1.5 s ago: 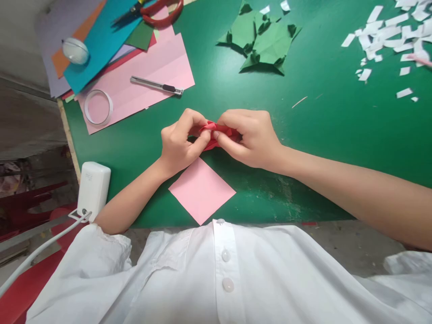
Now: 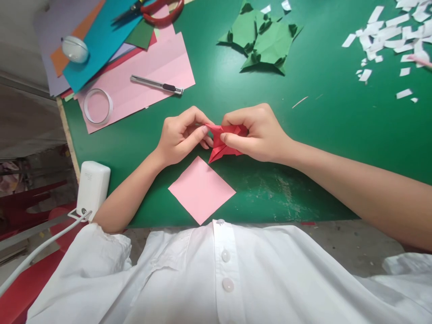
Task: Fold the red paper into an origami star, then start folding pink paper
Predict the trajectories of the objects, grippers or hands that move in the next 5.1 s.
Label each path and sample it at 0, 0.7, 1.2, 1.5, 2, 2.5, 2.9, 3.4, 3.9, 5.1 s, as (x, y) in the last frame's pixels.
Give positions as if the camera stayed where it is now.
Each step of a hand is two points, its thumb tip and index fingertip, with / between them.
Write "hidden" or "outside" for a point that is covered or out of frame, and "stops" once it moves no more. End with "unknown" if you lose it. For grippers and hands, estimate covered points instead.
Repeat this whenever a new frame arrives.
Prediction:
red origami paper: (222, 140) (222, 141) (223, 141) (222, 141) (223, 140) (223, 138) (227, 141) (224, 147) (217, 134) (230, 129)
left hand: (209, 128)/(215, 129) (213, 129)/(207, 131) (224, 134)/(216, 141) (220, 137)/(216, 140) (219, 132)/(215, 135) (213, 120)/(206, 131) (214, 125)/(204, 136) (227, 154)/(212, 149) (222, 137)/(204, 141) (217, 127)/(205, 139)
right hand: (224, 133)/(240, 139) (225, 135)/(238, 141) (218, 139)/(234, 143) (220, 137)/(227, 142) (219, 132)/(230, 139) (221, 131)/(230, 139) (221, 135)/(230, 141) (217, 142)/(229, 149) (217, 136)/(216, 121) (216, 131)/(225, 135)

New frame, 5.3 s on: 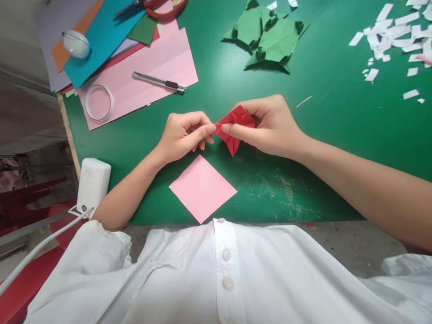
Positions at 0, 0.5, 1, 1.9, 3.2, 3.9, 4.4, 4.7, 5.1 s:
red origami paper: (234, 128) (235, 129) (227, 134) (219, 133) (221, 134) (215, 129) (214, 130) (214, 131) (215, 135)
left hand: (219, 125)/(210, 137) (213, 123)/(202, 139) (227, 140)/(212, 129) (217, 131)/(218, 122) (222, 135)/(213, 122) (216, 123)/(220, 118) (215, 123)/(223, 116) (216, 124)/(224, 115) (219, 126)/(223, 121)
right hand: (220, 126)/(229, 132) (221, 127)/(231, 133) (214, 136)/(227, 137) (223, 124)/(221, 122) (231, 120)/(225, 125) (217, 119)/(219, 120) (215, 113)/(214, 124) (214, 114)/(216, 126) (215, 111)/(215, 120)

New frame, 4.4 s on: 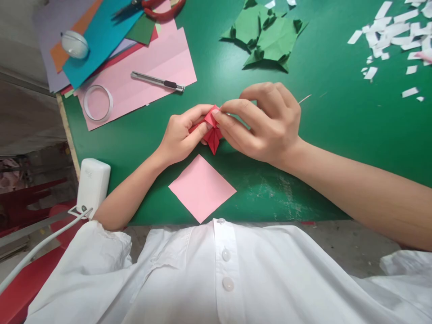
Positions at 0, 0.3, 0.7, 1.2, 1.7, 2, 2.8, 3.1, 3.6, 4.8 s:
left hand: (214, 122)/(222, 116) (215, 124)/(223, 114) (218, 126)/(222, 120) (223, 128)/(214, 130) (217, 120)/(212, 131) (215, 118)/(209, 133) (208, 113)/(203, 129) (208, 117)/(205, 131) (215, 123)/(211, 131) (209, 124)/(210, 127)
right hand: (213, 113)/(213, 124) (213, 114)/(215, 126) (214, 110)/(214, 120) (221, 114)/(217, 114) (221, 114)/(223, 123) (218, 113)/(219, 124) (212, 124)/(220, 131) (215, 122)/(222, 131) (219, 127)/(227, 133) (218, 128)/(222, 134)

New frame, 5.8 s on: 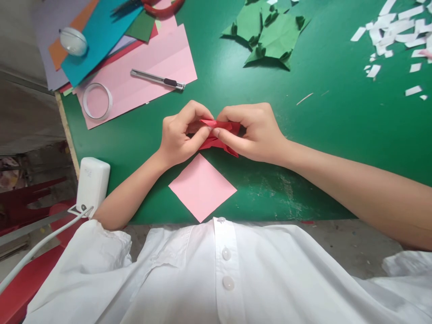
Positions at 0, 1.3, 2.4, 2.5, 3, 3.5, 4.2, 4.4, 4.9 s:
red origami paper: (217, 135) (225, 138) (226, 138) (226, 140) (228, 143) (229, 142) (223, 137) (216, 127) (216, 130)
left hand: (212, 124)/(211, 124) (214, 128)/(209, 132) (218, 136)/(219, 123) (222, 136)/(218, 131) (218, 127)/(213, 144) (217, 124)/(205, 132) (220, 130)/(208, 139) (213, 120)/(199, 133) (220, 129)/(205, 140)
right hand: (216, 128)/(225, 137) (221, 130)/(234, 137) (221, 130)/(236, 137) (220, 134)/(234, 140) (219, 136)/(226, 145) (220, 137)/(229, 144) (217, 135)/(229, 138) (219, 124)/(237, 130) (216, 123)/(235, 132)

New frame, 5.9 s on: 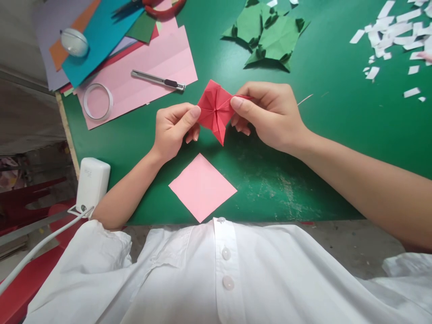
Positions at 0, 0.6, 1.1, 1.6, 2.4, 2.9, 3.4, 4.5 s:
red origami paper: (216, 110) (218, 114) (219, 131) (219, 131) (220, 130) (222, 131) (216, 131) (215, 131)
left hand: (202, 106)/(202, 128) (209, 117)/(207, 87) (220, 127)/(218, 119) (219, 125)/(219, 120) (219, 126)/(218, 120) (221, 129)/(216, 123) (217, 127)/(215, 110) (217, 127)/(224, 116)
right hand: (224, 98)/(233, 115) (228, 98)/(233, 119) (224, 118)/(221, 119) (225, 119)/(220, 118) (228, 120)/(223, 119) (231, 116)/(225, 120) (225, 117)/(220, 121) (220, 116)/(215, 122)

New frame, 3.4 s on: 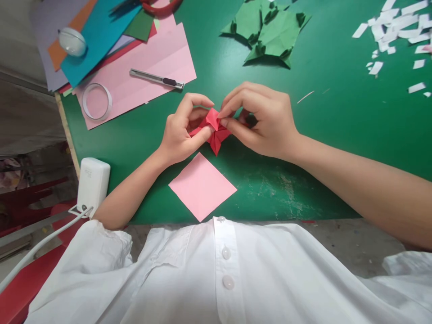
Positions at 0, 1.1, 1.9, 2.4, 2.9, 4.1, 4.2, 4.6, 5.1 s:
left hand: (216, 126)/(214, 109) (216, 126)/(223, 115) (219, 127)/(215, 126) (219, 128)/(213, 127) (215, 121)/(207, 130) (211, 122)/(215, 123) (209, 120)/(214, 124) (207, 122)/(210, 124) (210, 119)/(210, 121)
right hand: (224, 115)/(220, 120) (219, 114)/(215, 120) (221, 115)/(222, 117) (218, 112)/(225, 123) (214, 110)/(220, 122) (217, 122)/(222, 129) (218, 122)/(224, 130) (217, 124)/(225, 131) (210, 131)/(219, 133)

